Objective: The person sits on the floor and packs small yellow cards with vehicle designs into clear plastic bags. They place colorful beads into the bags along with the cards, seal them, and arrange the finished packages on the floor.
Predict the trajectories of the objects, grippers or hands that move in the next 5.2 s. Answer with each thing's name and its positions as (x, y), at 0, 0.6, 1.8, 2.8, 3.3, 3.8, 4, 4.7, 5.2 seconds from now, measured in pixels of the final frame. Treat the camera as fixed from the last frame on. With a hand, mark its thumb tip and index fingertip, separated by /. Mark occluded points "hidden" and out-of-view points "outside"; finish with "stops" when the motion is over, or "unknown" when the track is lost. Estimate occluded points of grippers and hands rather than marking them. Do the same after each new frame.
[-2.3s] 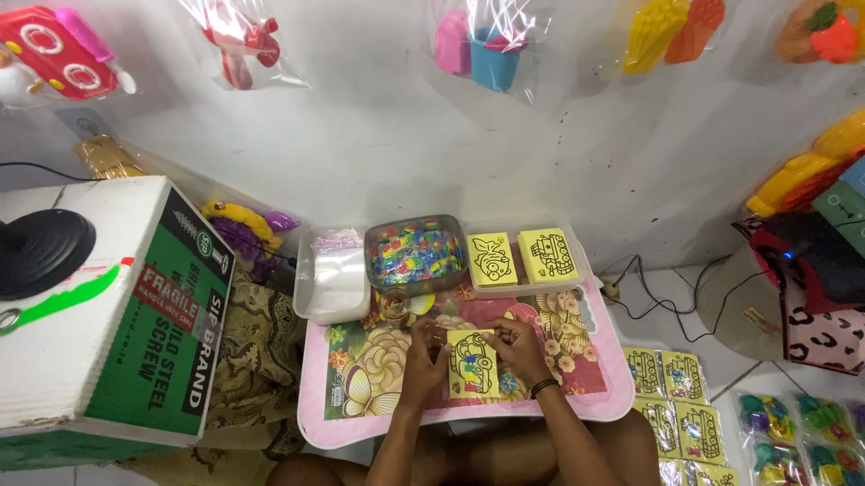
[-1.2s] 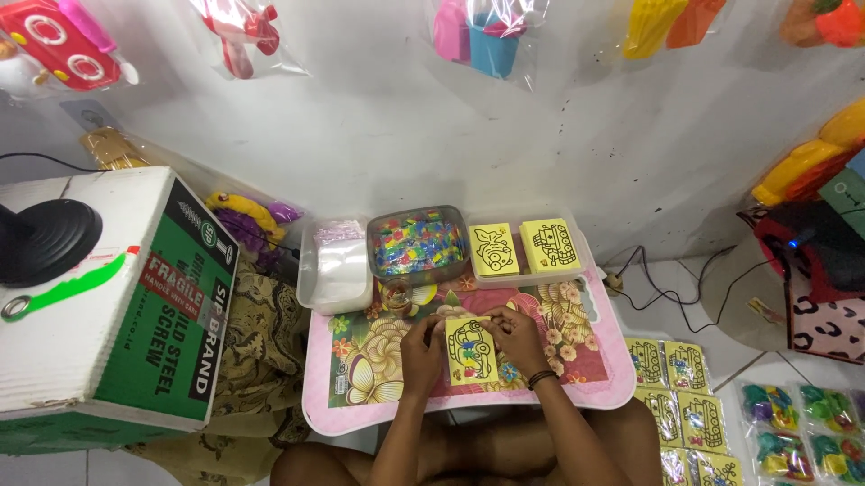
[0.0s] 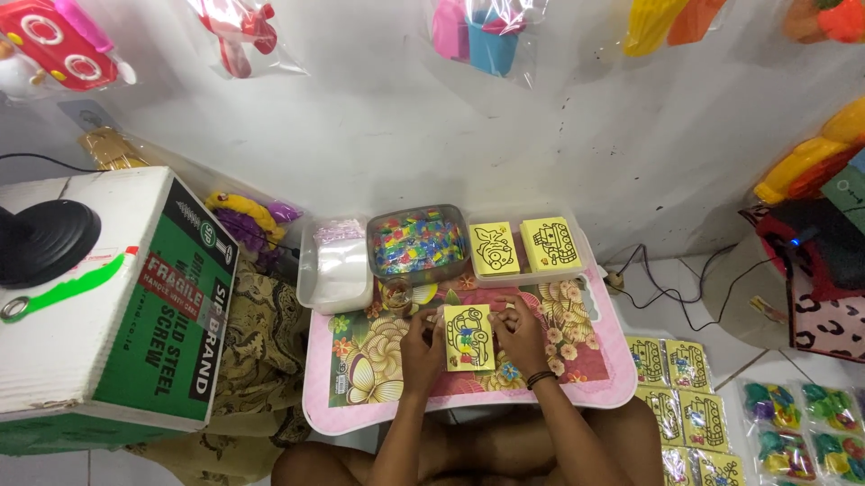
left hand: (439, 324)/(437, 312) (439, 322)/(438, 315) (467, 337)/(458, 305) (462, 331)/(453, 301) (465, 331)/(456, 303) (462, 329)/(453, 301) (464, 332)/(455, 304) (463, 331)/(455, 304) (464, 329)/(445, 302)
right hand: (493, 318)/(496, 303) (491, 315)/(488, 308) (471, 336)/(466, 307) (469, 335)/(465, 301) (473, 336)/(465, 304) (474, 339)/(465, 306) (474, 337)/(464, 303) (478, 327)/(484, 294) (484, 328)/(492, 291)

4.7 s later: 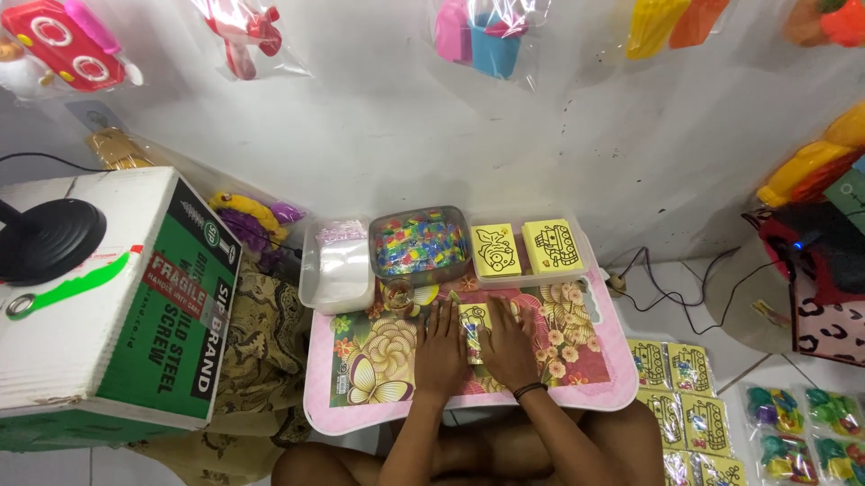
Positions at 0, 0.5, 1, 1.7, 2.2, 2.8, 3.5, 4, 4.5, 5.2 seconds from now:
left hand: (465, 331)/(457, 305) (466, 330)/(447, 303) (460, 329)/(438, 300) stops
right hand: (480, 328)/(486, 295) (486, 328)/(494, 292) (491, 331)/(498, 292) (505, 323)/(511, 296) (499, 321)/(507, 305) (498, 323)/(507, 309) (505, 318)/(500, 316) stops

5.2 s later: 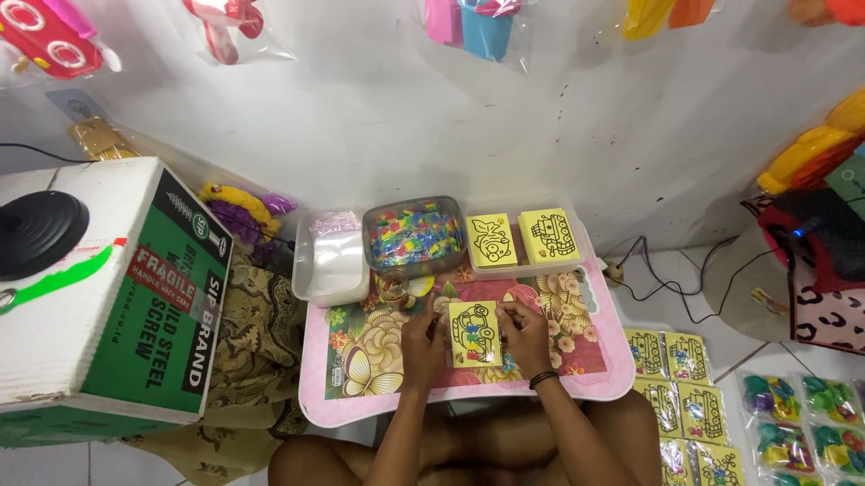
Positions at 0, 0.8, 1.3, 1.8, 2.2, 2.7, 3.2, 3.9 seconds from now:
yellow car card in clear bag with beads: (474, 333) (468, 337) (470, 332) (469, 331) (468, 326) (498, 308) (685, 375) outside
left hand: (445, 320)/(433, 293) (444, 319)/(433, 293) (447, 319)/(431, 291) (446, 321)/(433, 295) (444, 316)/(446, 318) (443, 317)/(447, 325) (461, 332)/(458, 334) (439, 327)/(433, 332)
right hand: (499, 313)/(494, 311) (494, 319)/(492, 317) (494, 312)/(495, 313) (487, 318)/(493, 319) (488, 316)/(490, 317) (520, 302)/(521, 308) (711, 372)/(706, 371) outside

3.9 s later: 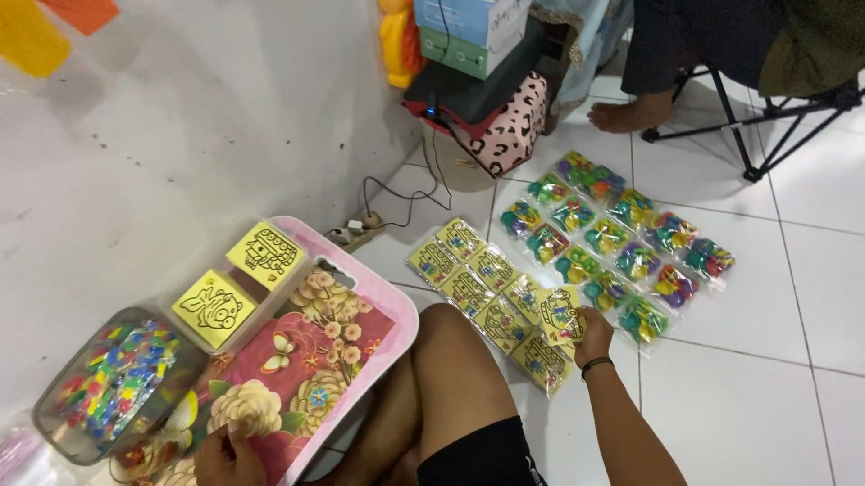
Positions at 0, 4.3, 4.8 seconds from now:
yellow car card in clear bag with beads: (561, 315) (568, 340) (570, 339)
right hand: (584, 310)/(578, 304) (535, 366)/(533, 335) (535, 364)/(534, 335)

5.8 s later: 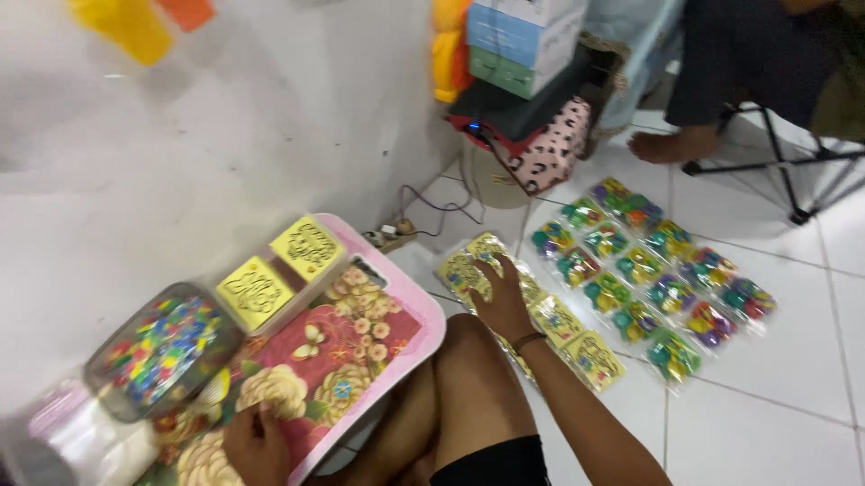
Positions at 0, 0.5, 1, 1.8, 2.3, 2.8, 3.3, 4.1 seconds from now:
empty clear plastic bag: hidden hidden hidden hidden hidden hidden (121, 428) (188, 376)
left hand: (267, 409)/(266, 412) (264, 409)/(266, 410) (282, 411)/(253, 403) (297, 390)/(279, 389) (209, 400)/(190, 382) (161, 437)/(157, 455) (172, 459)/(170, 447) (241, 386)/(240, 379)
right hand: (474, 296)/(474, 263) (280, 393)/(260, 371) (286, 402)/(272, 390) (309, 380)/(287, 363) (307, 380)/(290, 357) (318, 377)/(294, 355) (318, 376)/(296, 353) (322, 365)/(311, 358)

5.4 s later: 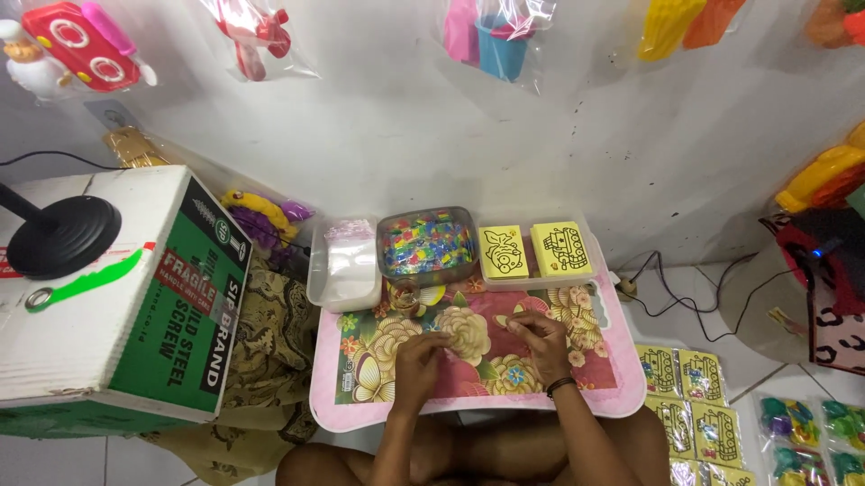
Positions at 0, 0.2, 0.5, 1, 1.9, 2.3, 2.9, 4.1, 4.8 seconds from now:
empty clear plastic bag: (480, 336) (481, 335) (483, 338) (482, 336) (486, 330) (486, 330) (489, 325) (479, 321) (508, 288)
left hand: (439, 354)/(450, 345) (438, 345)/(431, 331) (462, 336)/(463, 338) (446, 333)/(450, 349) (456, 326)/(454, 346) (459, 325)/(450, 349) (455, 326)/(452, 333) (444, 319)/(447, 333) (473, 268)/(451, 294)
right hand: (512, 327)/(511, 324) (514, 326)/(512, 320) (506, 325)/(506, 326) (514, 317)/(509, 335) (514, 319)/(511, 335) (517, 317)/(511, 334) (532, 307)/(514, 311) (525, 297)/(509, 316) (570, 257)/(575, 250)

